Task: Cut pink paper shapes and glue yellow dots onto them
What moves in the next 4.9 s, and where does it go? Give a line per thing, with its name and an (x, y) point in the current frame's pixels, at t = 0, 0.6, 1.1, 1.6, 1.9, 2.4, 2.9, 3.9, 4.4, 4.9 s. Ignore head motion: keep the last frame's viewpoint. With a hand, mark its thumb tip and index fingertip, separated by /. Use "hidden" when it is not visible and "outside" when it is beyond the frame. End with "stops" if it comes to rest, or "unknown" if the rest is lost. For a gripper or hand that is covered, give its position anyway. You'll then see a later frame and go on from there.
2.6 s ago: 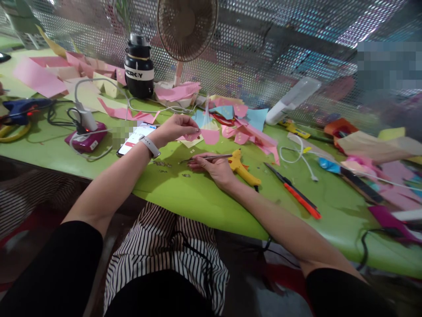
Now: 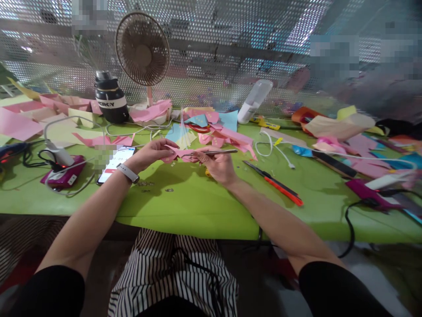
metal tweezers: (212, 152) (214, 153) (198, 161) (198, 160) (204, 159) (219, 147) stops
right hand: (194, 154)/(192, 156) (195, 153)/(194, 157) (182, 162)/(184, 166) (181, 161)/(184, 164) (186, 159)/(188, 161) (202, 143)/(202, 147) stops

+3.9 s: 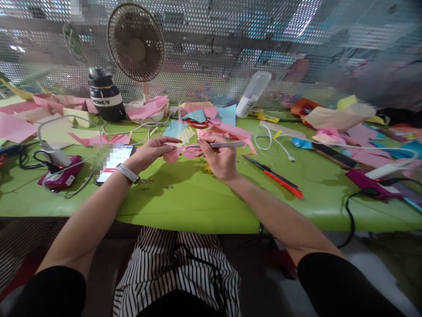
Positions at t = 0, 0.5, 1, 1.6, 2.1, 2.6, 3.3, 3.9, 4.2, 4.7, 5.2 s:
pink paper cutout: (181, 152) (181, 152) (181, 152) (181, 154) (181, 151) (180, 160) (177, 160) (178, 160) (176, 159) (170, 150) (171, 149)
metal tweezers: (217, 145) (217, 145) (217, 144) (217, 143) (211, 144) (205, 156) (205, 156) (204, 158) (203, 159) (200, 161) (190, 181)
left hand: (175, 149)/(180, 143) (177, 149)/(181, 143) (177, 149)/(181, 143) (178, 150)/(182, 141) (176, 147)/(180, 140) (182, 160)/(183, 148) (180, 151)/(184, 143) (181, 156)/(182, 147) (180, 151)/(182, 144) (171, 149)/(172, 138) (172, 147)/(173, 136)
right hand: (199, 142)/(198, 145) (198, 142)/(199, 145) (200, 142)/(200, 145) (199, 139)/(201, 142) (192, 144)/(202, 138) (184, 155)/(191, 147) (186, 154)/(191, 149) (185, 154)/(190, 150) (184, 155)/(189, 151) (192, 167)/(189, 165) (221, 168)/(224, 162)

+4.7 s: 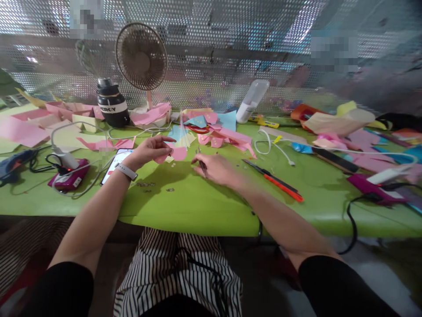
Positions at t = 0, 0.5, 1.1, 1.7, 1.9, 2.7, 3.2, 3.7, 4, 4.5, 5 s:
metal tweezers: (201, 165) (191, 183) (191, 183) (191, 183) (191, 183) (191, 183) (191, 183) (191, 183) (191, 183) (191, 184) (195, 161)
yellow hot glue gun: (225, 171) (225, 171) (228, 155) (201, 162) (199, 165) (198, 165) (198, 165) (201, 165) (214, 162) stops
left hand: (173, 152)/(174, 142) (174, 151)/(176, 141) (176, 154)/(179, 144) (178, 154)/(181, 145) (179, 155)/(181, 145) (179, 155)/(182, 146) (179, 156)/(182, 147) (179, 155)/(181, 145) (171, 147)/(172, 139) stops
right hand: (193, 170)/(190, 169) (222, 172)/(225, 166) (224, 167)/(225, 160) (199, 171)/(208, 171) (196, 175)/(205, 174) (194, 175)/(209, 175) (193, 175)/(208, 176) (195, 174)/(211, 175) (208, 168)/(219, 163) (194, 182)/(184, 186) (189, 166)/(189, 165)

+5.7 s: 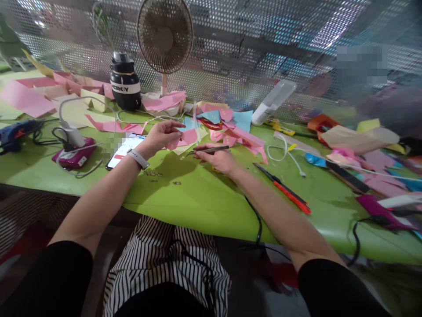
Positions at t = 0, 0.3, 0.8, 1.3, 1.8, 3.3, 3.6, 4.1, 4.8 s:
pink paper cutout: (183, 138) (184, 138) (183, 139) (183, 139) (191, 145) (188, 145) (187, 144) (188, 144) (192, 154)
metal tweezers: (210, 150) (206, 151) (205, 151) (210, 150) (233, 143) (220, 147) (213, 148) (211, 149) (238, 141)
left hand: (181, 135)/(184, 129) (181, 135)/(185, 129) (182, 136)/(185, 130) (182, 136)/(185, 130) (191, 144)/(193, 137) (187, 142)/(189, 137) (187, 141)/(189, 135) (188, 141)/(189, 135) (195, 150)/(197, 143)
right hand: (194, 153)/(193, 151) (190, 155)/(191, 153) (191, 155)/(190, 155) (193, 153)/(193, 154) (208, 143)/(207, 144) (202, 154)/(205, 151) (201, 156)/(203, 154) (199, 156)/(200, 154) (218, 146)/(221, 140)

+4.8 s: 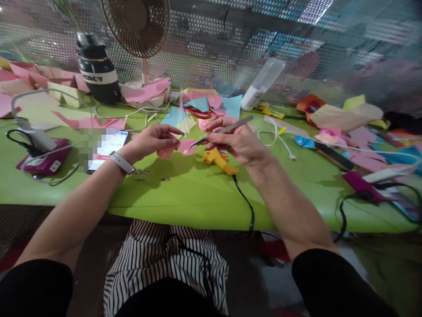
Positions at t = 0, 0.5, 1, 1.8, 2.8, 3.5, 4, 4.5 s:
metal tweezers: (223, 131) (223, 132) (221, 132) (223, 133) (224, 133) (230, 128) (218, 141) (217, 146)
left hand: (181, 144)/(183, 136) (182, 148)/(187, 140) (184, 149)/(187, 141) (183, 147)/(187, 140) (183, 147)/(187, 140) (181, 145)/(186, 137) (183, 145)/(186, 136) (184, 152)/(189, 139)
right hand: (204, 138)/(207, 131) (203, 139)/(208, 133) (201, 141)/(207, 135) (199, 141)/(206, 135) (200, 139)/(207, 134) (210, 125)/(212, 124) (192, 144)/(197, 138) (190, 145)/(196, 140)

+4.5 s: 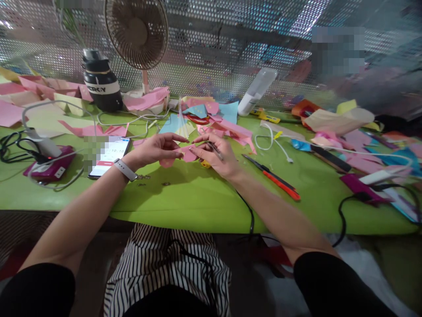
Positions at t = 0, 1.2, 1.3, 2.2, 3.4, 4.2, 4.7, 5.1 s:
pink paper cutout: (181, 154) (178, 156) (177, 154) (173, 142) (173, 136) (171, 132) (182, 141) (182, 143)
metal tweezers: (215, 151) (211, 154) (208, 152) (190, 175) stops
yellow hot glue gun: (207, 164) (207, 164) (207, 164) (207, 164) (216, 161) (214, 156) (216, 162) (216, 162)
left hand: (183, 157)/(188, 144) (181, 154)/(184, 142) (178, 153)/(181, 142) (163, 117)/(163, 126) (178, 139)/(175, 138) (177, 139)/(174, 136) (189, 146)/(185, 143) (192, 153)/(190, 148)
right hand: (190, 150)/(195, 145) (188, 150)/(191, 146) (187, 153)/(189, 144) (191, 143)/(196, 150) (221, 169)/(218, 158) (214, 165)/(217, 159) (201, 137)/(199, 141) (192, 143)/(193, 145)

